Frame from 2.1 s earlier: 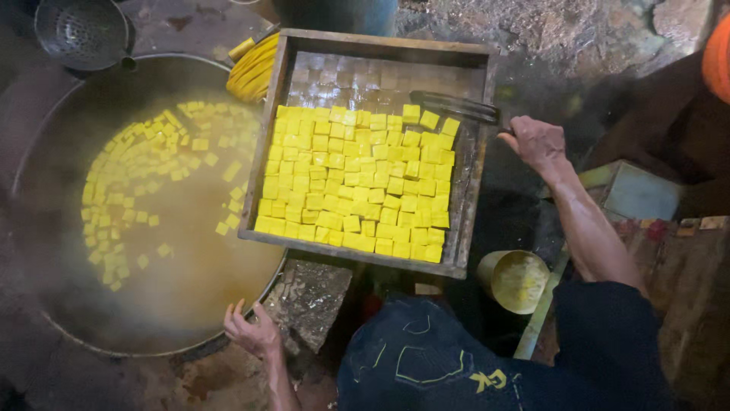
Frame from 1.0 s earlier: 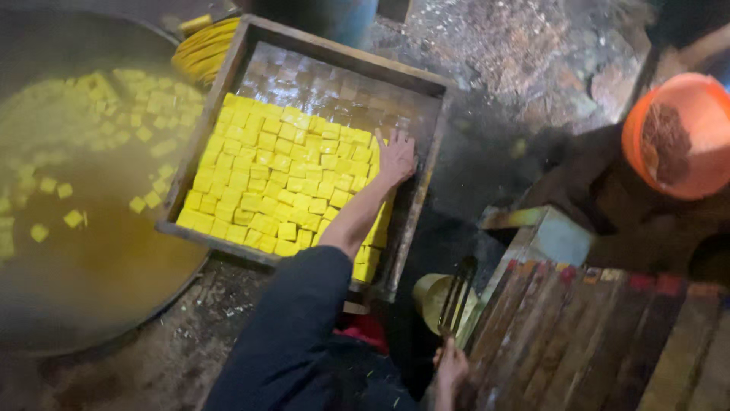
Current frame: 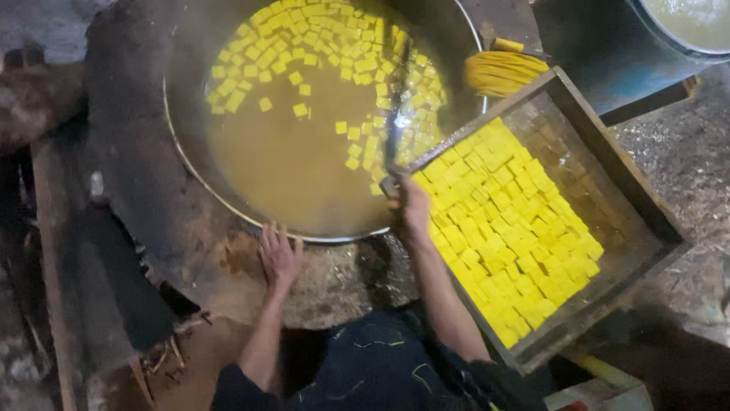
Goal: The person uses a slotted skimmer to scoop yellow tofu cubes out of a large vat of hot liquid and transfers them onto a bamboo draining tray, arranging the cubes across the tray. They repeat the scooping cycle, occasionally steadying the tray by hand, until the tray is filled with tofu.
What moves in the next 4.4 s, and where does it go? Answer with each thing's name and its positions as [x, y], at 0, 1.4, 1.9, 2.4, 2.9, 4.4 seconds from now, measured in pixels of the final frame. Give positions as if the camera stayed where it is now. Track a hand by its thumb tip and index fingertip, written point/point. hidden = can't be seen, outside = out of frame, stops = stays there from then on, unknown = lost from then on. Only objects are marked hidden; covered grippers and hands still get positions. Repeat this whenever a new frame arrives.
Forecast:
slotted metal skimmer: [397, 114] [619, 259] [615, 354] outside [626, 251] [342, 75]
left hand: [301, 235]/[282, 221] [314, 222]/[307, 210] [566, 274]/[577, 258] [615, 277]/[623, 263] [319, 223]/[307, 215] [286, 248]/[266, 236]
right hand: [411, 177]/[402, 187] [576, 298]/[584, 303] [560, 391]/[569, 390] outside [582, 303]/[576, 303] [342, 92]/[344, 108]

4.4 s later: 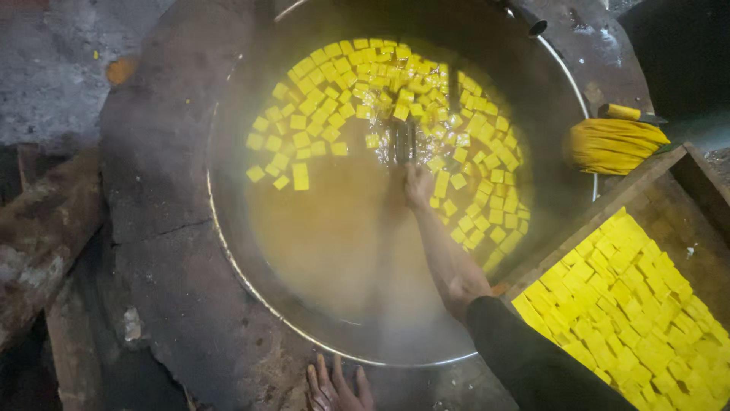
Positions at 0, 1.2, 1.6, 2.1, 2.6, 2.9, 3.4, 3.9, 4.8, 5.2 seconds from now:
slotted metal skimmer: [405, 135] [335, 133] [330, 163] [344, 200] [336, 191] [302, 176] [531, 213] [709, 248] outside outside
scoop of yellow tofu cubes: hidden hidden [318, 146] [341, 194] [333, 185] [292, 164] [510, 183] [676, 217] [639, 225] [639, 225]
left hand: [360, 368]/[333, 355] [359, 365]/[333, 354] [358, 367]/[331, 353] [358, 367]/[331, 353] [360, 369]/[333, 355] [357, 368]/[331, 354] [349, 358]/[326, 345] [408, 380]/[393, 370] outside [584, 408]/[562, 405]
right hand: [406, 156]/[406, 172] [348, 157]/[360, 157] [362, 193]/[368, 201] [374, 223]/[383, 231] [362, 210]/[373, 212] [342, 202]/[345, 206] [570, 275]/[563, 266] outside outside outside

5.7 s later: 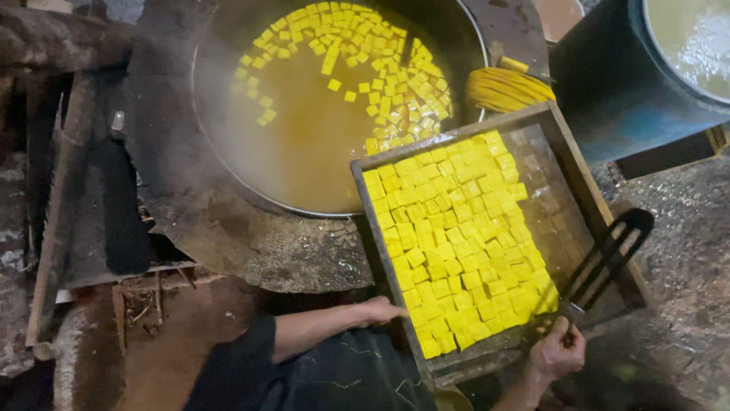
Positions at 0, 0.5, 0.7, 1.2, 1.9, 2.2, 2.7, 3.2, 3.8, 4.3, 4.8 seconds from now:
slotted metal skimmer: [602, 265] [408, 148] [313, 119] [323, 69] [350, 110] [338, 87] [403, 51] [529, 214] [572, 255] [566, 280] [569, 285]
scoop of yellow tofu cubes: hidden hidden hidden [264, 1] [293, 48] [292, 25] outside [565, 184] [653, 284] [651, 304] [651, 304]
left hand: [407, 312]/[396, 314] [250, 205]/[236, 196] [254, 202]/[233, 188] [260, 210]/[240, 201] [261, 212]/[244, 201] [260, 211]/[242, 200] [260, 210]/[242, 198] [279, 208]/[267, 196] [304, 239]/[296, 227] [328, 233]/[322, 221] [506, 246]/[508, 224]
right hand: [563, 318]/[563, 324] [413, 192]/[413, 196] [332, 160]/[332, 171] [321, 84]/[323, 96] [343, 137]/[350, 148] [331, 98]/[339, 101] [383, 95]/[383, 103] [530, 265]/[535, 268] [567, 305]/[583, 311] [570, 334]/[584, 339] [574, 337]/[590, 345]

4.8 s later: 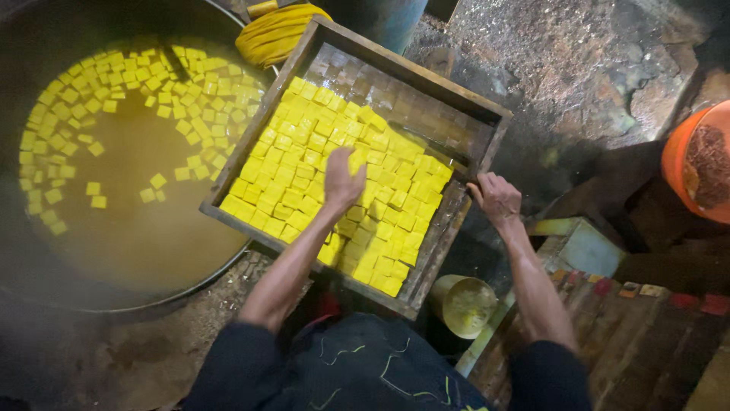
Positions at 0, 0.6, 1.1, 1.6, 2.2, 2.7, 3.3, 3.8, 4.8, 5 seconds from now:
slotted metal skimmer: [433, 150] [503, 218] [231, 142] [133, 189] [35, 160] [344, 133] [521, 156] [501, 301] [157, 164] [185, 202]
left hand: [364, 163]/[351, 145] [391, 153]/[377, 123] [158, 282]/[127, 285] [156, 297]/[134, 300] [167, 297]/[146, 299] [163, 288]/[145, 287] [377, 190]/[369, 167] [473, 150]/[469, 137] [164, 296]/[137, 296] [171, 298]/[145, 299]
right hand: [465, 183]/[478, 179] [499, 280]/[502, 281] [284, 203]/[287, 199] [142, 195]/[167, 192] [90, 175]/[111, 182] [379, 179]/[385, 181] [534, 208]/[543, 210] [501, 326]/[498, 333] [214, 204]/[219, 215] [209, 221]/[218, 234]

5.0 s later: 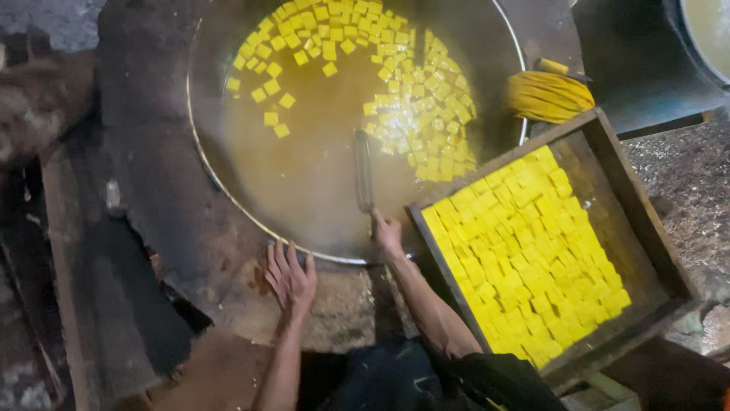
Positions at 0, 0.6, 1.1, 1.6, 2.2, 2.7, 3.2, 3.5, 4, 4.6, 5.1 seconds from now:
slotted metal skimmer: [365, 174] [376, 104] [329, 135] [285, 96] [456, 127] [606, 187] [600, 192] [610, 216] [614, 219] [352, 133] [350, 63]
scoop of yellow tofu cubes: hidden hidden [337, 147] [282, 92] [454, 119] [608, 178] [577, 180] [577, 179] hidden hidden hidden
left hand: [311, 254]/[290, 240] [316, 267]/[297, 253] [316, 263]/[296, 248] [315, 263]/[296, 251] [305, 255]/[289, 243] [317, 262]/[298, 250] [323, 300]/[303, 292] [326, 293]/[308, 286] [337, 267]/[322, 258] [326, 247]/[307, 236] [334, 254]/[321, 248]
right hand: [374, 204]/[372, 219] [377, 120]/[376, 132] [350, 169]/[352, 178] [299, 118]/[305, 124] [477, 186]/[476, 188] [615, 228]/[620, 231] [605, 236]/[620, 239] [615, 268]/[630, 269] [612, 263]/[621, 263] [365, 157]/[363, 170] [352, 82]/[357, 95]

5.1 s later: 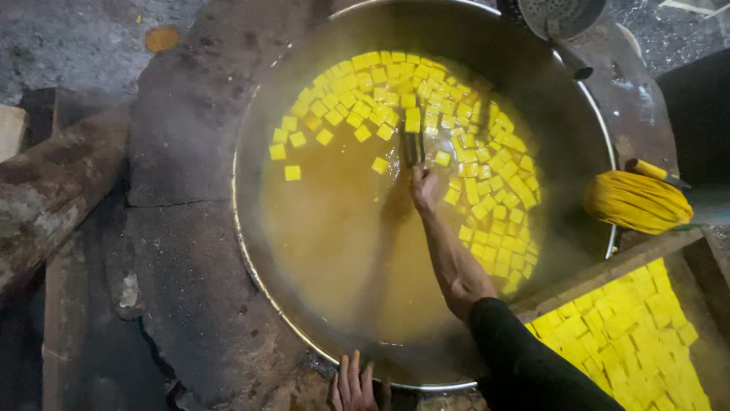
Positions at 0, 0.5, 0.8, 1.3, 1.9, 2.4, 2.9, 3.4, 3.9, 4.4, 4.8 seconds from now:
slotted metal skimmer: [414, 137] [386, 172] [390, 177] [363, 128] [704, 363] outside outside outside [700, 367] [412, 205] [425, 139]
scoop of yellow tofu cubes: [413, 120] [391, 180] [390, 177] [360, 121] [710, 359] outside outside hidden hidden hidden hidden
left hand: [384, 369]/[367, 356] [387, 376]/[371, 362] [387, 376]/[372, 362] [381, 372]/[363, 358] [458, 385]/[451, 364] outside/[552, 391] outside/[551, 399] outside/[556, 405] [380, 382]/[373, 367] [363, 372]/[352, 352] [368, 367]/[357, 352]
right hand: [415, 158]/[417, 171] [403, 210]/[402, 216] [404, 197]/[413, 207] [399, 181]/[398, 186] outside outside outside outside outside [416, 232]/[417, 245] [429, 153]/[443, 162]

